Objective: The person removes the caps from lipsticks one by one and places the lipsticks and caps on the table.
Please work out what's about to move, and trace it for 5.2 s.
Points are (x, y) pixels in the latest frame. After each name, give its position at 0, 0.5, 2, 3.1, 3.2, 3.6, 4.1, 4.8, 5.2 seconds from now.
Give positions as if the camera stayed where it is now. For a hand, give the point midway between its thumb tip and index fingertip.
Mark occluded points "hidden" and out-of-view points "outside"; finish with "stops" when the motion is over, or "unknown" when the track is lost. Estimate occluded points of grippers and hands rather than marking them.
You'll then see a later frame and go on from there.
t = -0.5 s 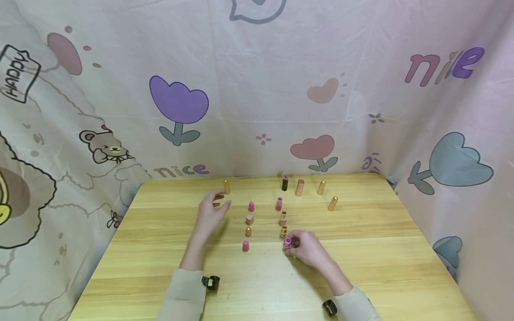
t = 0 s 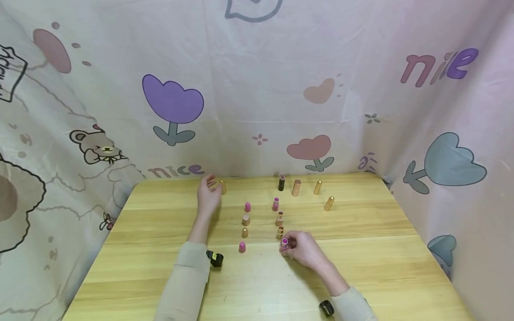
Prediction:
gold lipstick: (223, 190) (222, 188) (225, 198) (246, 206) (247, 207) (248, 209) (249, 209) (250, 209) (254, 207)
gold lipstick cap: (222, 184) (221, 183) (215, 195) (234, 201) (235, 202) (238, 202) (238, 203) (226, 203) (226, 204)
left hand: (211, 180) (216, 183) (205, 195) (224, 200) (226, 200) (231, 201) (230, 202) (217, 201) (216, 202)
right hand: (276, 253) (277, 254) (281, 216) (240, 207) (240, 207) (241, 210) (241, 212) (247, 213) (251, 211)

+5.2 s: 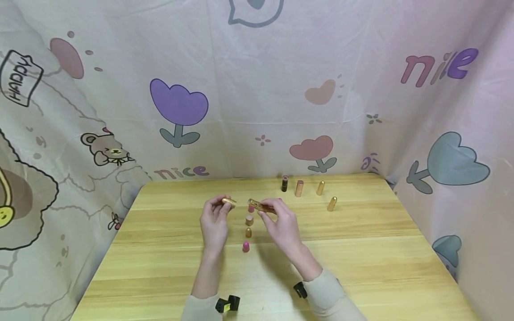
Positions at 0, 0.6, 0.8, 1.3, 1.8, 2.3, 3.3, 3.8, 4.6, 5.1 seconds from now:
gold lipstick: (257, 205) (282, 214) (288, 221) (297, 240) (293, 252) (291, 257) stops
gold lipstick cap: (230, 202) (236, 215) (239, 222) (245, 243) (246, 254) (245, 262) stops
left hand: (221, 201) (232, 216) (236, 225) (243, 247) (243, 260) (241, 266) (239, 269) (241, 264) (242, 203) (245, 193)
right hand: (254, 210) (275, 217) (282, 227) (289, 244) (287, 257) (286, 263) (287, 265) (291, 256) (318, 205) (330, 197)

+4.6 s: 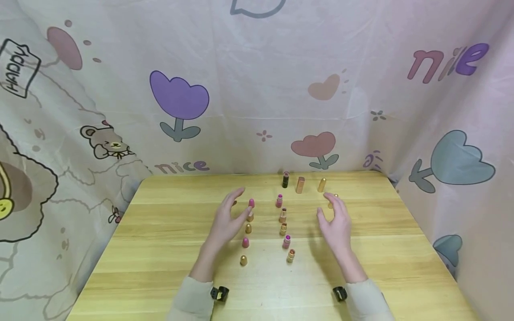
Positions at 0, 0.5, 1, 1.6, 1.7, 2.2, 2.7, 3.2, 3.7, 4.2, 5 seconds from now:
gold lipstick: (331, 205) (332, 204) (332, 203) (299, 195) (294, 192) (276, 183) (273, 178) (273, 179) (270, 181) (264, 184) (250, 180)
gold lipstick cap: (337, 196) (337, 196) (333, 196) (306, 189) (301, 187) (282, 179) (281, 173) (279, 175) (277, 177) (280, 178) (286, 177)
left hand: (242, 200) (245, 189) (249, 183) (257, 179) (259, 178) (269, 177) (271, 179) (270, 181) (267, 182) (259, 186) (246, 183)
right hand: (319, 203) (331, 194) (327, 196) (299, 188) (294, 186) (277, 177) (274, 172) (272, 173) (269, 176) (273, 176) (279, 178)

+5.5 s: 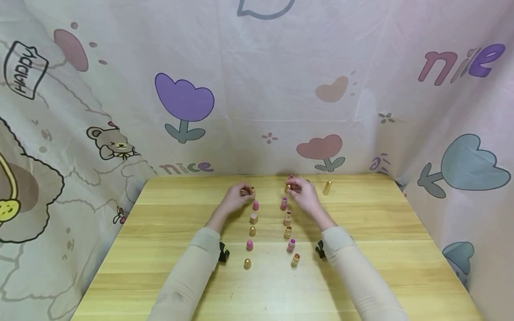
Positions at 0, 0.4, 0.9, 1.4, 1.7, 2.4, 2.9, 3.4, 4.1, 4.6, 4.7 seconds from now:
rose gold square lipstick: (304, 190) (304, 190) (304, 190) (304, 190) (304, 190) (304, 190) (304, 193) (303, 195) (297, 191) (283, 193) (279, 195)
rose gold square cap: (306, 183) (306, 183) (306, 183) (306, 183) (306, 183) (306, 183) (306, 184) (306, 188) (304, 185) (291, 187) (287, 189)
left hand: (248, 195) (250, 198) (249, 198) (249, 199) (249, 199) (249, 199) (249, 199) (243, 194) (233, 182) (250, 182) (257, 186)
right hand: (283, 188) (281, 194) (281, 199) (284, 197) (292, 188) (304, 183) (302, 185) (303, 186) (303, 182) (291, 184) (287, 187)

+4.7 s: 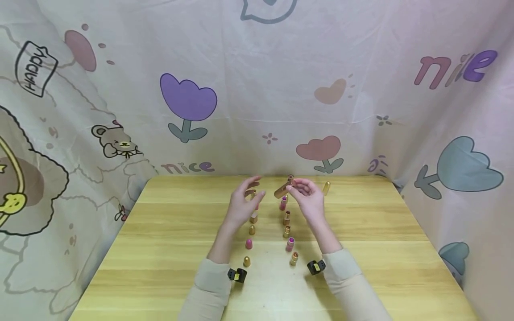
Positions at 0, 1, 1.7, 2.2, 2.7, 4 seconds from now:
rose gold square lipstick: (279, 193) (270, 200) (259, 199) (248, 210) (244, 237) (248, 273)
rose gold square cap: (287, 188) (278, 193) (294, 187) (296, 210) (298, 241) (296, 277)
left hand: (258, 185) (267, 202) (252, 204) (242, 215) (241, 243) (243, 282)
right hand: (286, 186) (274, 194) (294, 188) (296, 211) (294, 246) (289, 287)

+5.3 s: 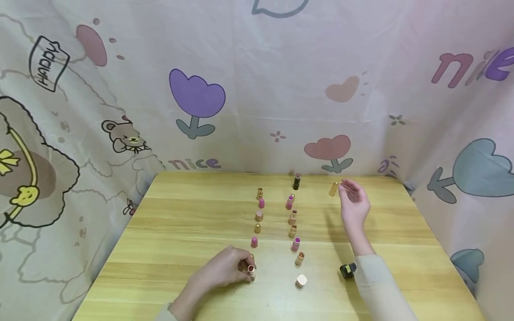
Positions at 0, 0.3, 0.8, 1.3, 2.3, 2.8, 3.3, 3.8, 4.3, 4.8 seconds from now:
gold lipstick: (333, 193) (333, 193) (333, 192) (332, 192) (322, 184) (311, 183) (304, 181) (305, 183) (305, 183) (301, 181)
gold lipstick cap: (335, 185) (335, 185) (335, 185) (336, 186) (333, 181) (321, 179) (313, 178) (313, 179) (314, 179) (326, 173)
left hand: (247, 281) (247, 281) (247, 282) (243, 281) (257, 180) (287, 169) (299, 182) (298, 186) (297, 187) (294, 185)
right hand: (341, 184) (342, 181) (331, 185) (333, 184) (330, 177) (318, 176) (308, 175) (306, 177) (308, 177) (320, 170)

